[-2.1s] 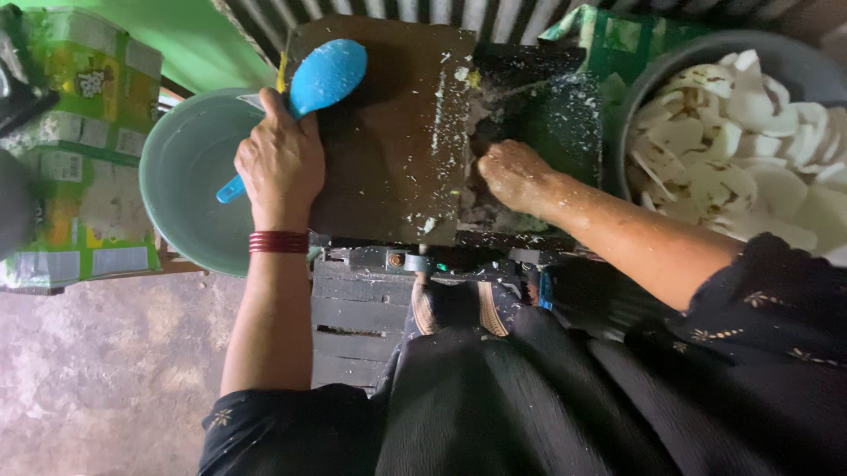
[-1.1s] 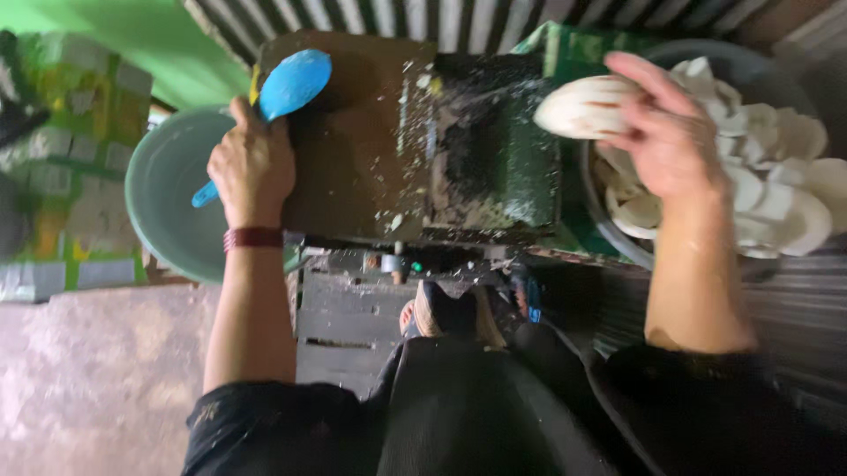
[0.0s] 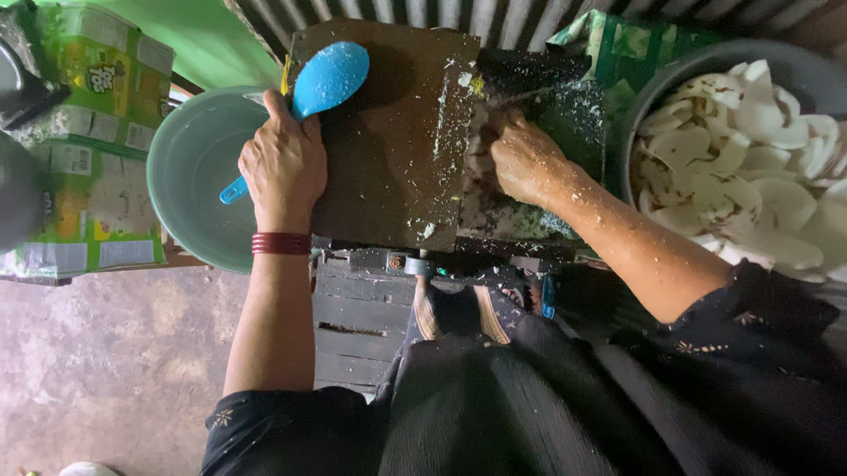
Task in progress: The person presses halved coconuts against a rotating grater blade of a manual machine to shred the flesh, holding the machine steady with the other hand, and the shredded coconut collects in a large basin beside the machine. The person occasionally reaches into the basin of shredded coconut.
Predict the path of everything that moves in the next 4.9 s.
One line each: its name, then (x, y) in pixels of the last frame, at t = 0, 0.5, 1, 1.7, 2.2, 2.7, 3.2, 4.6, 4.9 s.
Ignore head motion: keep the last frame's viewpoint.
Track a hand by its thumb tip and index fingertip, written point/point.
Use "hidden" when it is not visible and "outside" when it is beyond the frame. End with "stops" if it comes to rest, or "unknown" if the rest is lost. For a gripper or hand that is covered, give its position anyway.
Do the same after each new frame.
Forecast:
blue plastic spoon: (308, 99) (305, 95) (308, 96) (307, 94) (311, 99) (303, 102) (291, 100) (305, 88) (306, 88)
white coconut chunk: hidden hidden hidden hidden hidden hidden (757, 100) (494, 138) (489, 131)
left hand: (311, 113)/(278, 104) (309, 106)/(278, 103) (310, 111)/(278, 105) (310, 107)/(279, 102) (312, 112)/(279, 105) (304, 119)/(273, 115) (297, 113)/(266, 118) (307, 100)/(277, 98) (310, 101)/(276, 96)
right hand: (509, 164)/(509, 163) (522, 153)/(522, 147) (515, 157)/(515, 159) (488, 159)/(475, 153) (500, 169)/(505, 170) (479, 168)/(482, 171) (699, 84)/(703, 66) (518, 158)/(517, 129) (512, 149)/(514, 139)

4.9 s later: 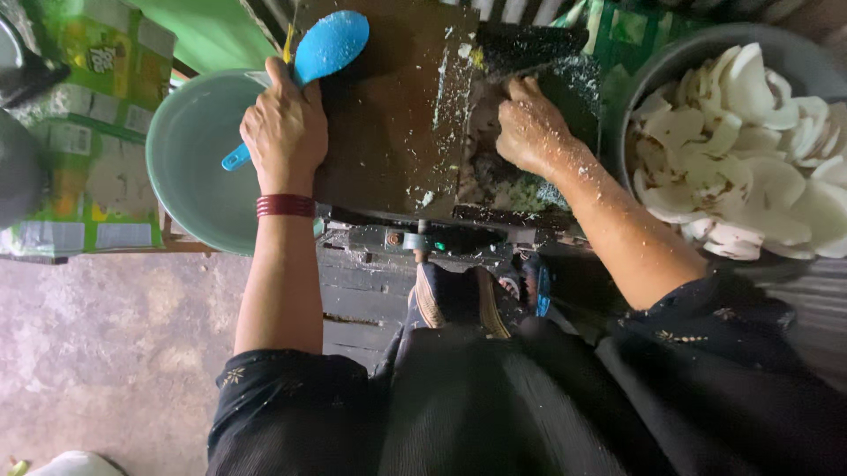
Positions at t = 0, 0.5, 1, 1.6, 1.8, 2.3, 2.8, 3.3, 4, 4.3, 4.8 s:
white coconut chunk: (488, 116) (486, 125) (484, 127) (481, 131) (481, 135) (482, 148) (481, 148) (480, 145) (479, 142) (481, 150) (478, 157)
right hand: (511, 134)/(513, 125) (508, 141)/(512, 134) (509, 146)/(515, 142) (507, 155)/(511, 144) (509, 155)/(514, 147) (506, 166)/(506, 167) (510, 167)/(514, 162) (509, 158)/(511, 159) (507, 156)/(507, 152) (510, 162)/(512, 162) (498, 165)/(499, 167)

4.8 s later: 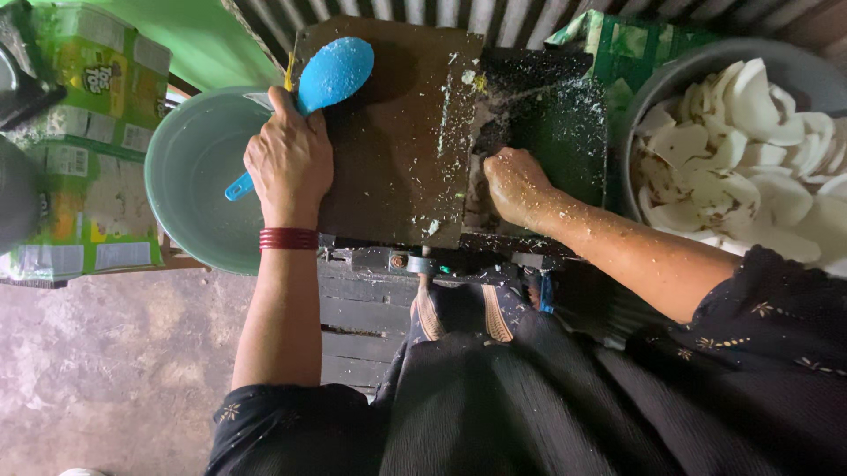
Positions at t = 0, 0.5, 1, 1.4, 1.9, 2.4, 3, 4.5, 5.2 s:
blue plastic spoon: (314, 95) (310, 95) (311, 93) (311, 90) (315, 94) (313, 94) (297, 100) (308, 90) (307, 85)
white coconut slice: hidden hidden hidden hidden hidden (720, 199) (713, 200) (492, 123) (486, 134)
left hand: (314, 107)/(284, 103) (312, 106)/(281, 103) (314, 109)/(284, 105) (315, 103)/(285, 98) (317, 108)/(285, 101) (313, 111)/(279, 105) (301, 119)/(271, 117) (311, 106)/(282, 103) (309, 100)/(281, 91)
right hand: (499, 179)/(501, 182) (507, 174)/(509, 177) (498, 171)/(501, 173) (510, 164)/(509, 167) (508, 164)/(515, 164) (494, 174)/(497, 174) (672, 182)/(673, 139) (502, 160)/(497, 117) (512, 159)/(516, 120)

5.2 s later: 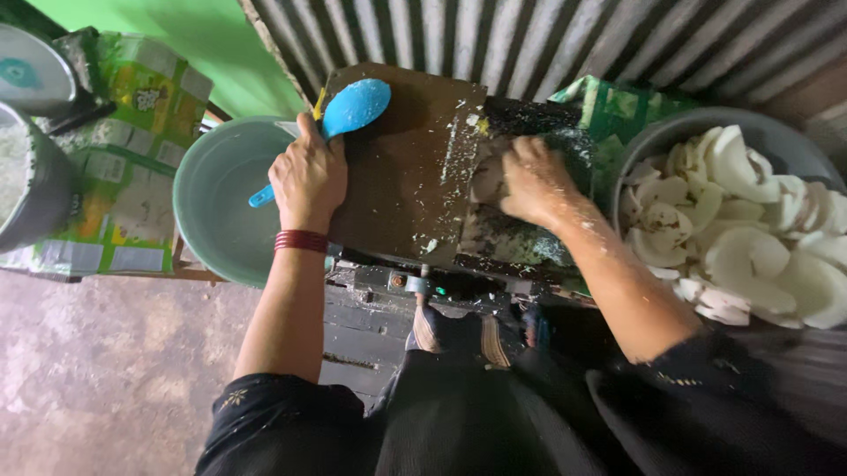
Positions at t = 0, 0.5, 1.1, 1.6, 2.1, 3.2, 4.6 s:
white coconut slice: (490, 178) (488, 186) (486, 193) (484, 199) (490, 207) (488, 200) (478, 220)
right hand: (513, 203)/(519, 169) (514, 205)/(515, 199) (509, 214)/(512, 211) (505, 217)/(503, 215) (523, 218)/(526, 209) (520, 210)/(521, 208) (489, 222)/(494, 225)

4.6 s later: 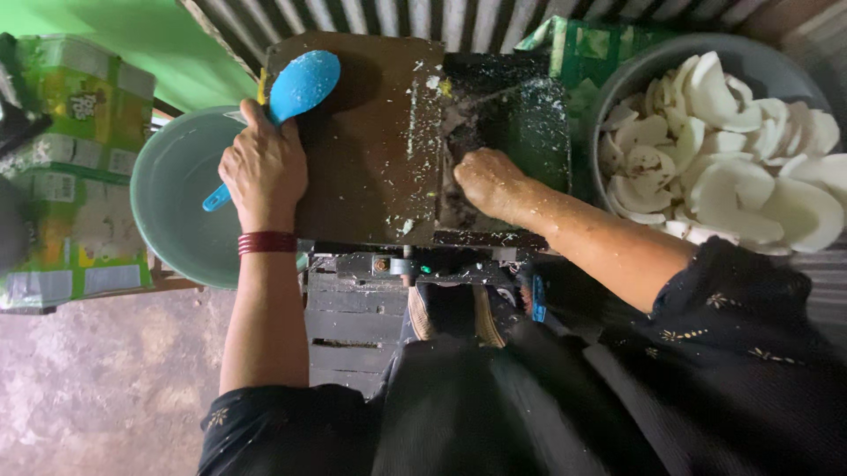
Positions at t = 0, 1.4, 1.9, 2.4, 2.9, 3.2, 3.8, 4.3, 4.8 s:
blue plastic spoon: (285, 104) (277, 95) (282, 99) (284, 101) (299, 110) (301, 110) (290, 105) stops
rounded coconut piece: (647, 168) (468, 151) (466, 146) (457, 144) (462, 148) (458, 151) (461, 155) (456, 163) (457, 167)
left hand: (288, 118)/(256, 118) (281, 105)/(252, 110) (285, 109)/(256, 111) (286, 114)/(250, 105) (331, 120)/(251, 67) (332, 120)/(242, 67) (297, 116)/(256, 101) (298, 116)/(257, 97) (297, 115)/(260, 104)
right hand: (466, 184)/(471, 185) (490, 166)/(473, 144) (499, 153)/(497, 143) (477, 159)/(465, 145) (493, 165)/(488, 152) (483, 169)/(484, 173) (486, 171)/(486, 171) (477, 178)/(478, 182) (478, 176)/(480, 179)

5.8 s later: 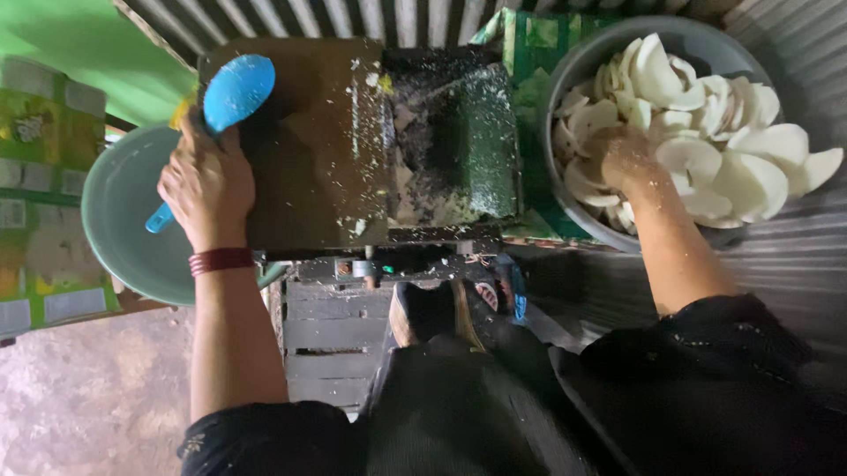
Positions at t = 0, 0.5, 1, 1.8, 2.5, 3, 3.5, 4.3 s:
large curved coconut piece: (690, 171) (683, 177) (717, 95) (428, 158) (419, 156) (416, 152) (419, 148) (414, 156)
left hand: (228, 125)/(195, 108) (219, 128)/(191, 120) (219, 127)/(189, 127) (227, 113)/(201, 108) stops
right hand: (593, 141)/(601, 137) (678, 171)/(685, 131) (725, 117)/(746, 95) (445, 185)/(422, 147) (447, 193)/(431, 164) (450, 181)/(445, 167) (456, 178)/(450, 149) (445, 180)/(444, 167)

